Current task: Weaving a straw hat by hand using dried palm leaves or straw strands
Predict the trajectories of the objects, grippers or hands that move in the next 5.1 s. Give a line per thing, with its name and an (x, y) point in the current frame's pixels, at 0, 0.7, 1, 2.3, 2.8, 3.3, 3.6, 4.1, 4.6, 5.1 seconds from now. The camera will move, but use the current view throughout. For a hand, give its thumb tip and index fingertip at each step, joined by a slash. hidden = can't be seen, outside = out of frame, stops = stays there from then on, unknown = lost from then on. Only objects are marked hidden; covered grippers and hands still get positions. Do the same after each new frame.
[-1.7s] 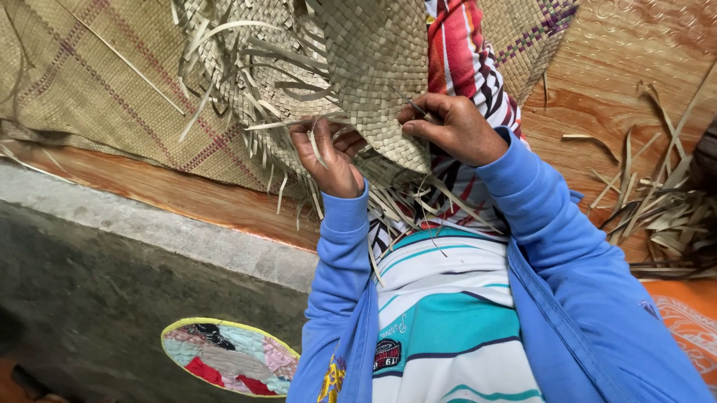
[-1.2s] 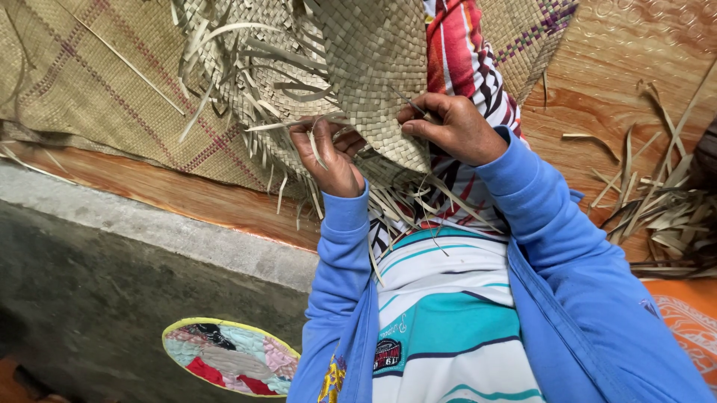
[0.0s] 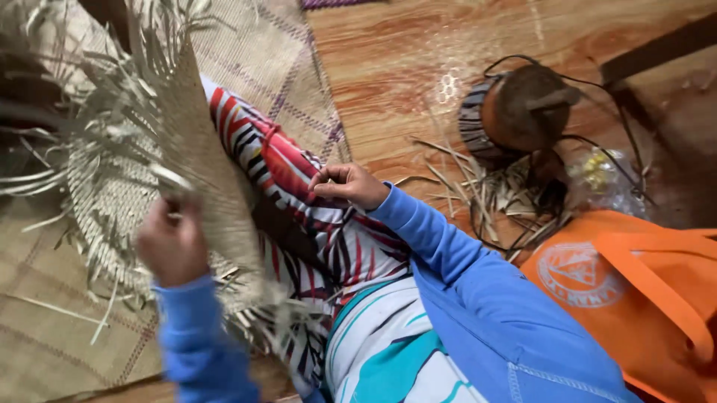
woven straw hat: (185, 151) (215, 260) (261, 259) (252, 247) (258, 235) (271, 259) (293, 254) (277, 290) (297, 265) (303, 259)
left hand: (197, 195)/(193, 203) (275, 342)/(276, 339) (304, 365)/(303, 366) (292, 369)/(290, 363) (290, 394)/(293, 378) (282, 402)/(288, 380) (293, 371)/(290, 367) (271, 387)/(258, 390) (293, 357)/(292, 357) (301, 349)/(301, 348)
right hand: (314, 185)/(312, 182) (498, 131)/(494, 129) (440, 153)/(416, 141) (308, 245)/(298, 235) (305, 286)/(293, 276) (321, 271)/(300, 265) (333, 239)/(322, 235) (344, 306)/(327, 312) (338, 327)/(324, 338) (340, 322)/(327, 333)

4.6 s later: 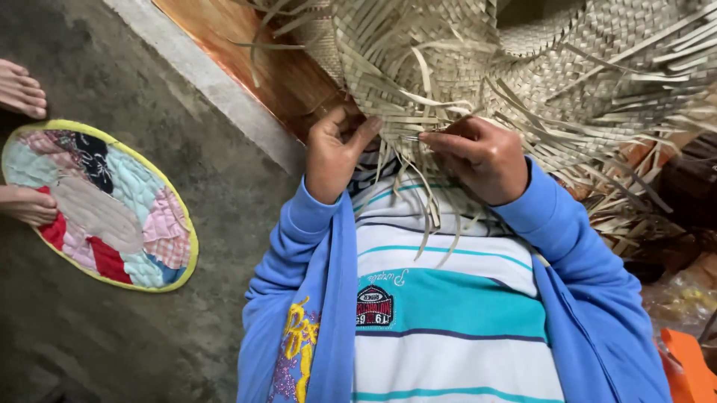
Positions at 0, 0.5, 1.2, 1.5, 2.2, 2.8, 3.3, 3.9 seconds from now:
small metal weaving pick: hidden (435, 133) (414, 139) (410, 138) (403, 138) (402, 140) (402, 139) hidden
left hand: (380, 121)/(374, 120) (386, 123)/(383, 122) (385, 128)/(382, 133) (388, 138)/(382, 131) (374, 135)/(373, 117) (389, 145)/(389, 143) (383, 149)/(381, 142) (384, 150)/(383, 141)
right hand: (440, 149)/(426, 142) (444, 147)/(433, 141) (439, 150)/(424, 143) (431, 146)/(419, 144) (419, 139)/(412, 138) (416, 140)/(414, 139) stops

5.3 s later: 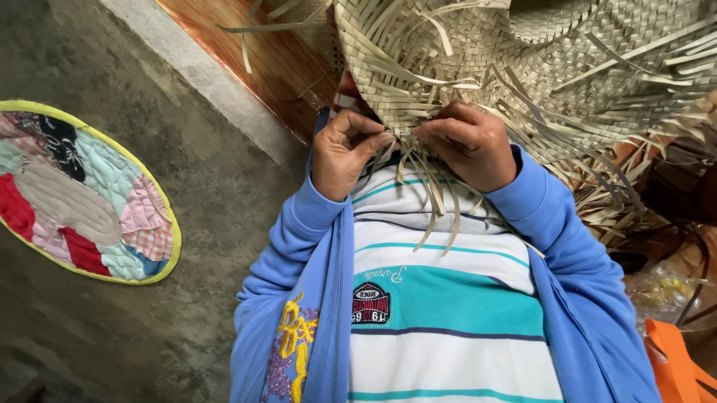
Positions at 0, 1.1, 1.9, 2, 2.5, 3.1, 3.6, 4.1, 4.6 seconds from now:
small metal weaving pick: (406, 134) (402, 131) (418, 131) (417, 125) (415, 119) (397, 141) (397, 112) (393, 125) (403, 117)
left hand: (392, 139)/(381, 128) (389, 129)/(382, 119) (376, 125)/(381, 135) (382, 128)/(384, 137) (399, 121)/(393, 123) (375, 137)/(362, 113) (358, 119)/(363, 121) (364, 123)/(367, 124) (374, 131)/(374, 135)
right hand: (420, 133)/(421, 132) (428, 133)/(410, 128) (417, 130)/(417, 126) (416, 129)/(420, 120) (414, 129)/(421, 121) (398, 146)/(387, 138) (383, 126)/(385, 121) (382, 135)/(386, 128) (389, 136)/(393, 125)

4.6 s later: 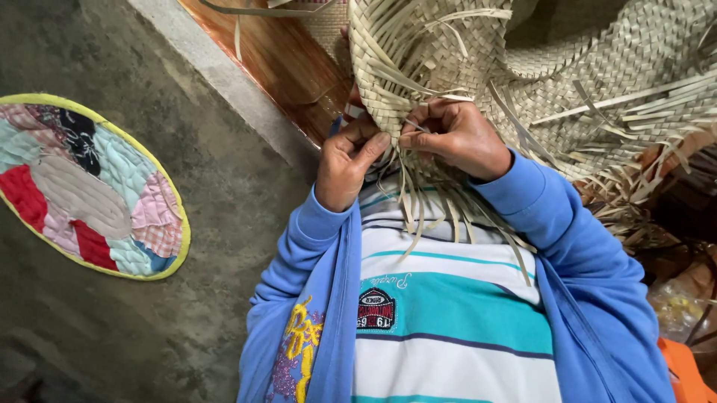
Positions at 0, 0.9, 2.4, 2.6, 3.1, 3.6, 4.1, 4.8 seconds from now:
small metal weaving pick: (417, 125) (408, 130) (406, 135) (403, 138) (403, 135) (401, 140) stops
left hand: (389, 137)/(388, 141) (393, 135)/(390, 140) (381, 132)/(381, 125) (385, 136)/(381, 129) (379, 134)/(383, 126) (379, 142)/(384, 132) (363, 131)/(370, 116) (372, 170)/(378, 169)
right hand: (402, 143)/(407, 133) (404, 144)/(403, 141) (435, 146)/(422, 143) (427, 146)/(418, 143) (423, 138)/(412, 139) (423, 143)/(410, 143) (410, 143)/(410, 141) (409, 142)/(412, 140)

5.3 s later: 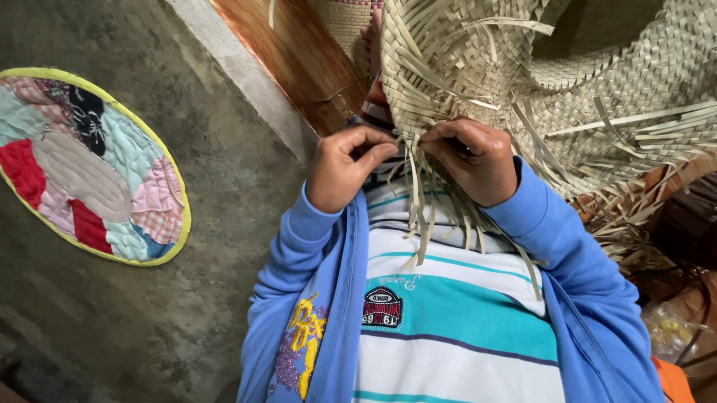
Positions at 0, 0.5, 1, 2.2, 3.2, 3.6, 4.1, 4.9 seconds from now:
small metal weaving pick: (414, 140) (415, 140) (414, 139) (452, 141) (434, 148) (428, 143) (423, 143) (416, 145)
left hand: (395, 147)/(392, 145) (397, 137)/(394, 133) (407, 133)/(399, 115) (401, 127)/(395, 128) (398, 127)/(396, 127) (408, 133)/(401, 124) (406, 141)/(404, 126) (397, 147)/(404, 133)
right hand: (423, 142)/(430, 138) (424, 143)/(431, 139) (426, 142)/(428, 139) (481, 157)/(463, 140) (453, 158)/(442, 153) (456, 153)/(442, 151) (444, 147)/(432, 148) (431, 150)/(428, 148)

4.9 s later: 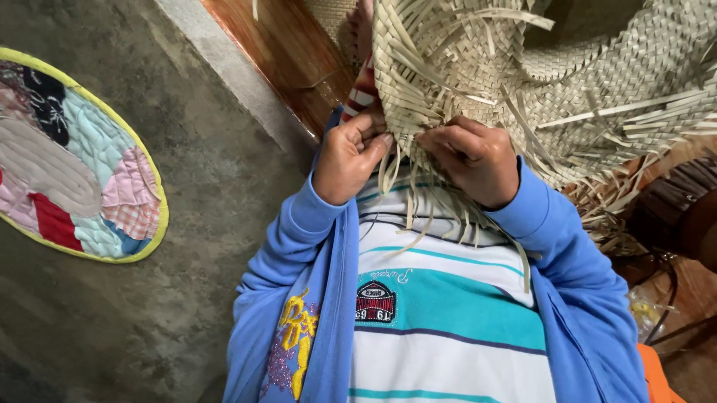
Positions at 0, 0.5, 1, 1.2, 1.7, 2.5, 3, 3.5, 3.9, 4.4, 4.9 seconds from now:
small metal weaving pick: (412, 137) (412, 142) (418, 141) (415, 139) (409, 137) (414, 141) (412, 136) (411, 134) (446, 140) hidden hidden
left hand: (392, 138)/(398, 124) (395, 145)/(402, 134) (390, 161)/(402, 160) (392, 188)/(399, 186) (390, 146)/(389, 141) (403, 141)/(396, 139) (399, 135)/(395, 133) (392, 135)/(389, 133) (391, 125)/(389, 129) (388, 118)/(383, 119) (389, 113)/(386, 111)
right hand: (427, 142)/(425, 140) (420, 142)/(423, 140) (425, 145)/(432, 142) (426, 142)/(430, 141) (421, 145)/(424, 142) (422, 143)/(421, 142) (427, 141)/(422, 137) (441, 150)/(419, 137) (478, 166)/(456, 145) (455, 159)/(439, 157) (495, 141)/(474, 140)

